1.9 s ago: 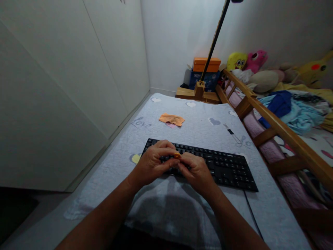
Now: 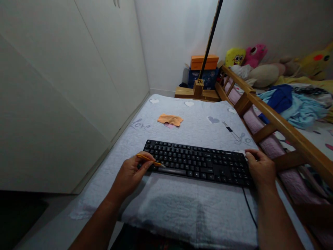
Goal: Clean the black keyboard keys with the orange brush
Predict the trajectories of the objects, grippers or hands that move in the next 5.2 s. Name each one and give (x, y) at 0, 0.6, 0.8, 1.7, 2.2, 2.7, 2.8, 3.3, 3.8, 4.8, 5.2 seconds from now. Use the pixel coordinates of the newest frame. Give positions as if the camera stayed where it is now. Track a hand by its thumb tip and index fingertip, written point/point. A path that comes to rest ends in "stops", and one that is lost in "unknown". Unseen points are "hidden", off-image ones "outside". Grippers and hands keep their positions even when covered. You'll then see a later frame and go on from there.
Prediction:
small orange brush: (151, 162) (136, 159) (164, 166) (158, 162) (139, 159) (120, 157) (117, 156) (129, 161) (127, 166) (128, 168) (128, 170)
left hand: (151, 161)/(153, 161) (139, 161)/(141, 159) (163, 165)/(165, 165) (157, 161)/(160, 161) (140, 159)/(141, 160) (124, 156)/(123, 156) (124, 155)/(121, 154) (133, 159)/(133, 160) (131, 164)/(132, 166) (136, 165)/(137, 167) (135, 168)/(135, 170)

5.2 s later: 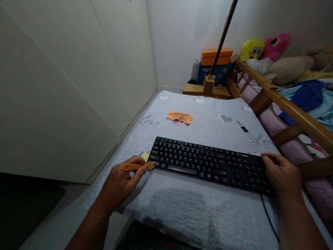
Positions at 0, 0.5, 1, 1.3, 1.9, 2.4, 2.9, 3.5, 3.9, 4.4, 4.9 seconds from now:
small orange brush: (139, 167) (141, 165) (140, 162) (140, 164) (141, 159) (142, 157) (144, 157) (151, 160) (151, 160) (149, 158) (148, 153)
left hand: (147, 165)/(146, 167) (148, 165)/(147, 168) (147, 161)/(146, 163) (147, 162)/(145, 167) (148, 157)/(146, 165) (150, 155)/(147, 164) (152, 154)/(150, 162) (157, 159)/(156, 165) (158, 158)/(157, 164) (156, 156)/(155, 164) (154, 152)/(154, 154)

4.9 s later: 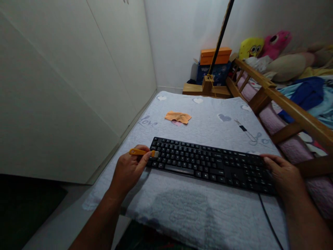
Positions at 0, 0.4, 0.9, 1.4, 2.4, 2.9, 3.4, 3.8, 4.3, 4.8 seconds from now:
small orange brush: (144, 153) (143, 158) (143, 157) (150, 156) (148, 156) (149, 156) (157, 156) stops
left hand: (150, 152)/(150, 154) (149, 155)/(149, 159) (149, 154)/(148, 161) (155, 154)/(155, 159) (154, 153)/(154, 159) (155, 153)/(155, 159) (162, 154)/(162, 158) stops

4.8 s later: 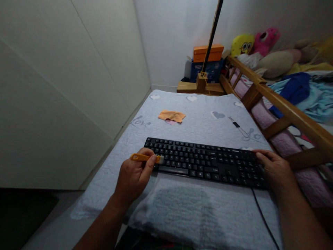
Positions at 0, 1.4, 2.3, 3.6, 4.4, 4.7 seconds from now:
small orange brush: (148, 158) (155, 163) (161, 162) (166, 160) (167, 162) (169, 158)
left hand: (152, 156)/(154, 161) (161, 159)/(161, 165) (166, 159)/(167, 164) (172, 157)/(171, 162) (174, 162)/(173, 168) (175, 157)/(173, 162)

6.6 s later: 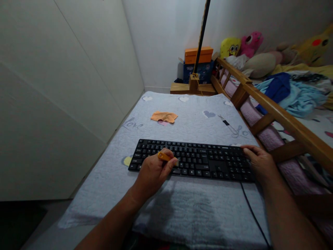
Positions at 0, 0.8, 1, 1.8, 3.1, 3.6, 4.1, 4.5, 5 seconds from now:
small orange brush: (168, 158) (173, 162) (171, 159) (179, 157) (177, 158) (184, 165) (185, 165) (183, 163) (188, 157)
left hand: (174, 158)/(173, 162) (178, 162)/(176, 167) (178, 161)/(176, 166) (185, 159)/(183, 162) (183, 157)/(182, 162) (191, 166)/(189, 169) (192, 166)/(189, 170) (190, 164)/(188, 168) (195, 158)/(193, 162)

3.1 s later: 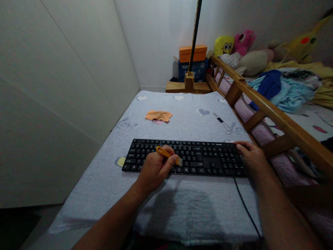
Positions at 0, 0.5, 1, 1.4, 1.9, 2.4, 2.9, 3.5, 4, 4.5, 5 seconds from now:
small orange brush: (170, 156) (177, 163) (177, 163) (176, 161) (180, 154) (187, 162) (186, 160) (181, 159) (178, 162) (182, 178) (191, 156)
left hand: (175, 155)/(174, 160) (184, 163)/(181, 167) (184, 164)/(182, 167) (182, 161)/(181, 166) (187, 156)/(185, 160) (193, 164)/(189, 168) (193, 164)/(190, 169) (187, 161)/(187, 164) (184, 163)/(182, 165) (184, 179)/(185, 180) (149, 139)/(149, 133)
right hand: (235, 145)/(233, 144) (235, 146)/(233, 145) (236, 145)/(233, 145) (235, 145)/(233, 144) (235, 145)/(233, 144) (236, 145)/(233, 144) (236, 145)/(233, 144) (236, 146)/(233, 145) (223, 154)/(218, 156) (190, 173)/(183, 178) (187, 156)/(182, 159)

